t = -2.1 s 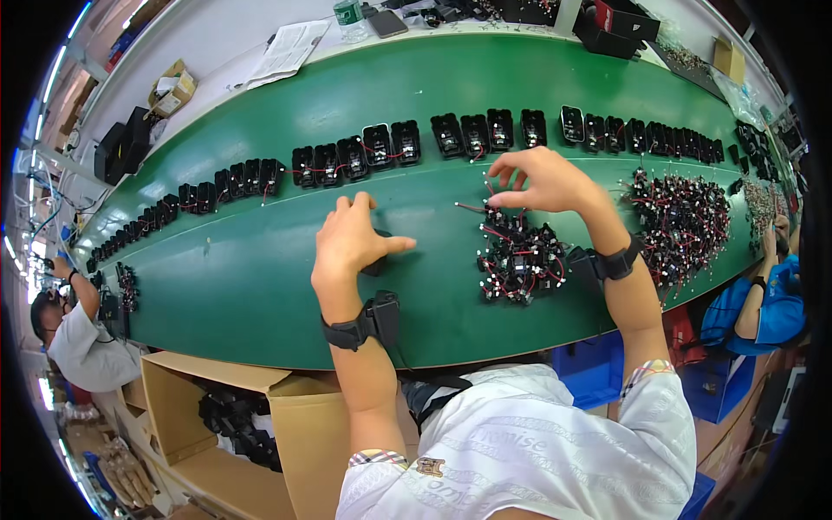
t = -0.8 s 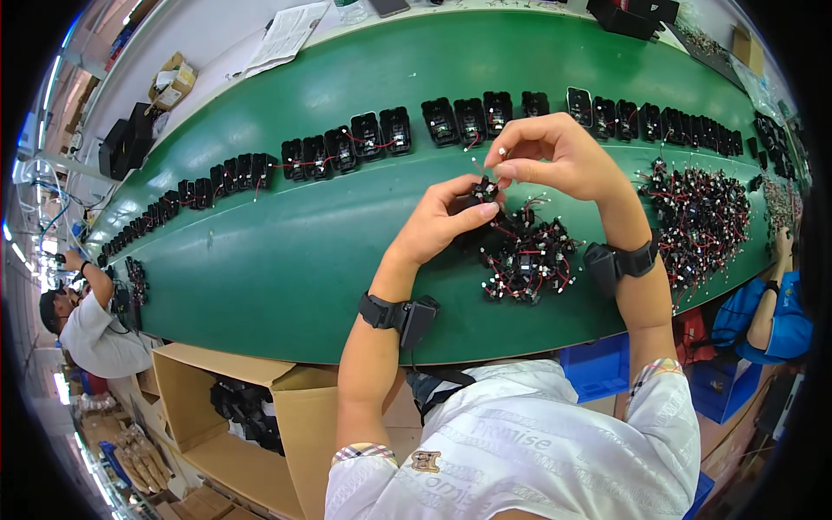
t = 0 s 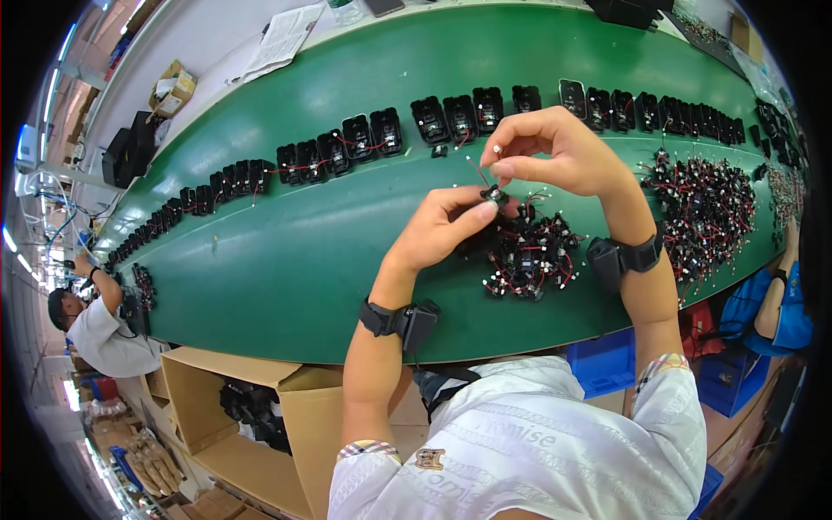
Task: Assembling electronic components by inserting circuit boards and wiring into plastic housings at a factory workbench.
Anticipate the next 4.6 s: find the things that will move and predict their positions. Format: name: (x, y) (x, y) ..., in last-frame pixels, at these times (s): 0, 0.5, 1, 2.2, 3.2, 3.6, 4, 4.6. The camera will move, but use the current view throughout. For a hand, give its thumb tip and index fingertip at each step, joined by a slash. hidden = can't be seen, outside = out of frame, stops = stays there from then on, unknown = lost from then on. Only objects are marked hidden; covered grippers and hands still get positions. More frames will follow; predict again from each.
black plastic housing: (471, 214) (473, 197) (440, 199) (438, 193) (458, 214) (469, 208) (470, 216) (480, 192)
left hand: (497, 214)/(507, 195) (493, 199)/(482, 169) (448, 207)/(439, 155) (448, 195)/(447, 155) (485, 208)/(489, 188) (502, 211)/(494, 192) (469, 174)/(487, 184) (461, 186)/(475, 147)
right hand: (502, 171)/(493, 164) (487, 171)/(486, 161) (486, 179)/(465, 153) (488, 188)/(480, 180) (526, 190)/(515, 178) (524, 183)/(518, 172) (510, 186)/(508, 172) (501, 208)/(510, 198)

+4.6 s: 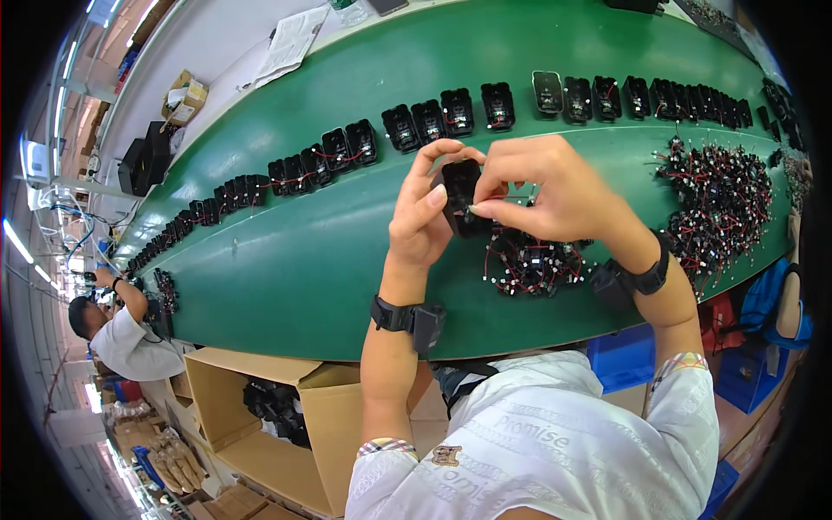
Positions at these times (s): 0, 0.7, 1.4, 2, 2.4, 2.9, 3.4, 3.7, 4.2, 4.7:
black plastic housing: (464, 195) (466, 174) (578, 104) (757, 117) (754, 107) (748, 122) stops
left hand: (441, 191)/(459, 147) (448, 166)/(448, 149) (411, 159)/(409, 153) (402, 177)/(404, 179) (408, 183)/(408, 187) (420, 189)/(416, 191) (425, 180)/(421, 184) (425, 182)/(421, 186) (423, 181)/(420, 184) (418, 145)/(424, 131)
right hand: (486, 211)/(495, 200) (483, 215)/(485, 192) (596, 144)/(589, 124) (760, 134)/(756, 127) (757, 125)/(753, 117) (755, 133)/(750, 124) (749, 140)/(746, 119) (749, 145)/(743, 129) (749, 133)/(744, 123) (777, 123)/(777, 119)

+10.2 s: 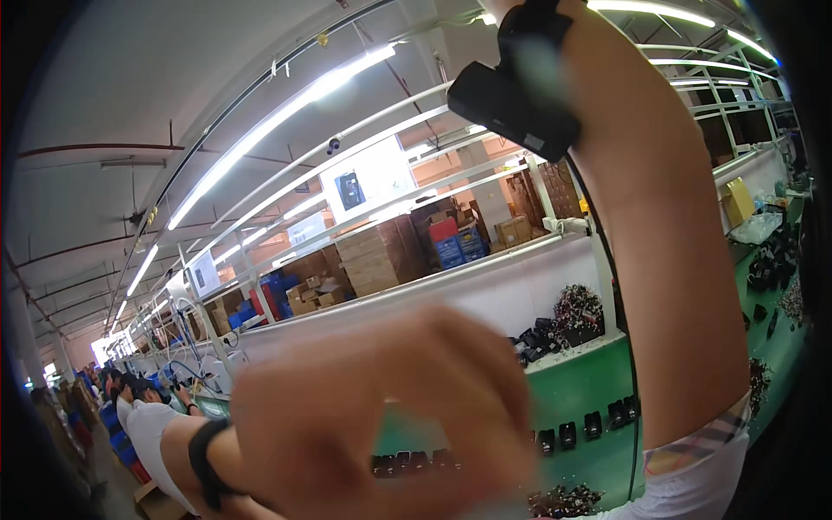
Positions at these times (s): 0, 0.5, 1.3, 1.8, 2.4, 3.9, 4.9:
left hand: (473, 514)/(486, 462) (510, 297)/(531, 297) (498, 483)/(495, 485) (509, 500)/(513, 502) (494, 503)/(496, 509) outside outside
right hand: outside (402, 147)/(421, 159) (550, 444)/(566, 443) outside/(544, 490) outside/(524, 511) (547, 508)/(536, 497) (547, 511)/(537, 499)

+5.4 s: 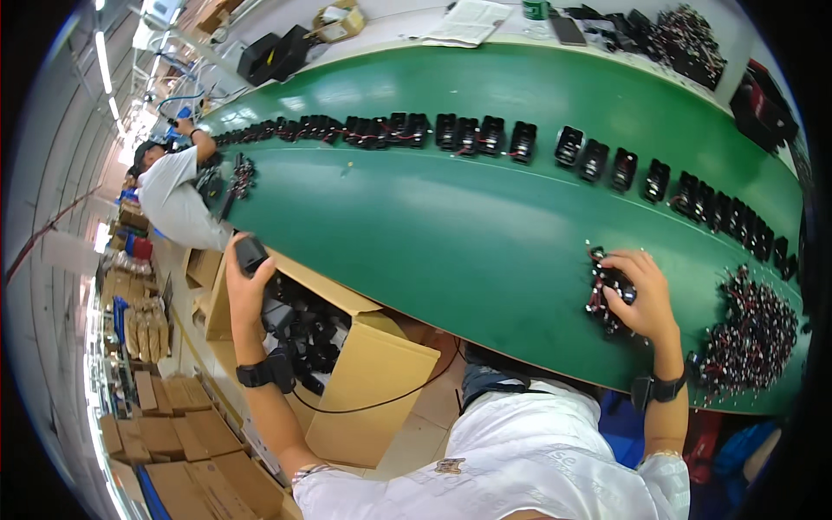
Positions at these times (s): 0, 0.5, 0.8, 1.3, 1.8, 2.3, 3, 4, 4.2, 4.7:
black plastic housing: (250, 255) (519, 232) (519, 230) (574, 196) (605, 232) (611, 234) (615, 244) (623, 246) (625, 254) (668, 237)
small circuit board with wires: hidden hidden hidden (601, 260) (623, 254) (611, 245) (614, 257) (620, 262) (624, 267) hidden
black plastic housing: hidden hidden (461, 200) (485, 193) stops
pair of black plastic housings: hidden (456, 227) (471, 238) (496, 257) stops
left hand: (280, 262)/(261, 241) (510, 256)/(517, 216) (514, 252)/(519, 213) (594, 193)/(587, 176) (603, 221)/(611, 206) (601, 217)/(618, 199) (610, 228)/(622, 220) (616, 231)/(621, 221) (620, 239)/(621, 221) (621, 256)/(630, 228)
right hand: (613, 293)/(612, 267) (608, 296)/(608, 269) (608, 301)/(611, 266) (596, 272)/(599, 245) (629, 258)/(633, 246) (627, 257)/(632, 245) (618, 264)/(623, 253) (618, 280)/(629, 256) (615, 281)/(628, 256) (685, 260)/(665, 235)

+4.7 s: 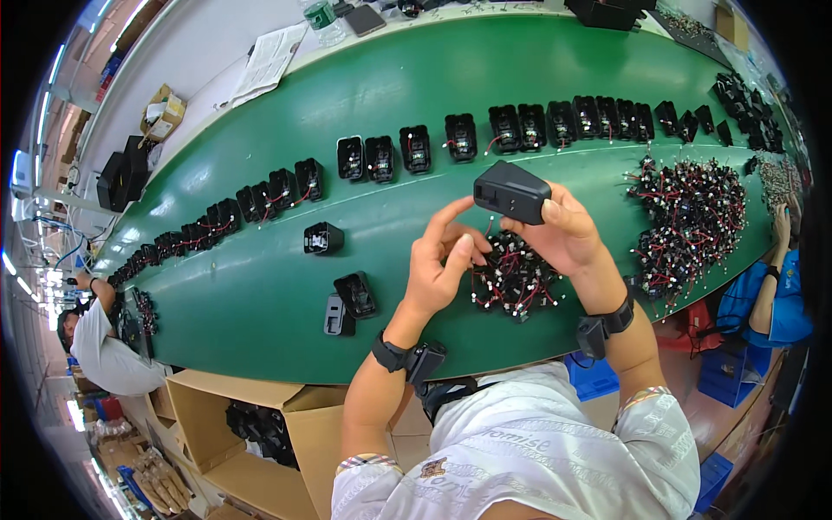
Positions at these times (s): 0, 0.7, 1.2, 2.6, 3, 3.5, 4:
black plastic housing: (511, 192) (670, 99) (653, 110) hidden hidden hidden hidden
black plastic housing: (324, 238) (324, 238) (324, 238) (359, 228) (364, 159) (436, 165) (462, 182)
small circuit board with wires: hidden hidden hidden (486, 239) (480, 242) (497, 185) (479, 183)
left hand: (468, 239)/(468, 200) (451, 216)/(449, 203) (443, 219)/(443, 210) (362, 238)/(345, 227) (395, 200)/(377, 196) (460, 185)/(427, 151) (457, 216)/(451, 167)
right hand: (545, 209)/(509, 189) (670, 124)/(674, 107) (656, 133)/(655, 118) (485, 256)/(478, 228) (482, 248)/(468, 237) (483, 201)/(481, 188) (492, 189)/(473, 168)

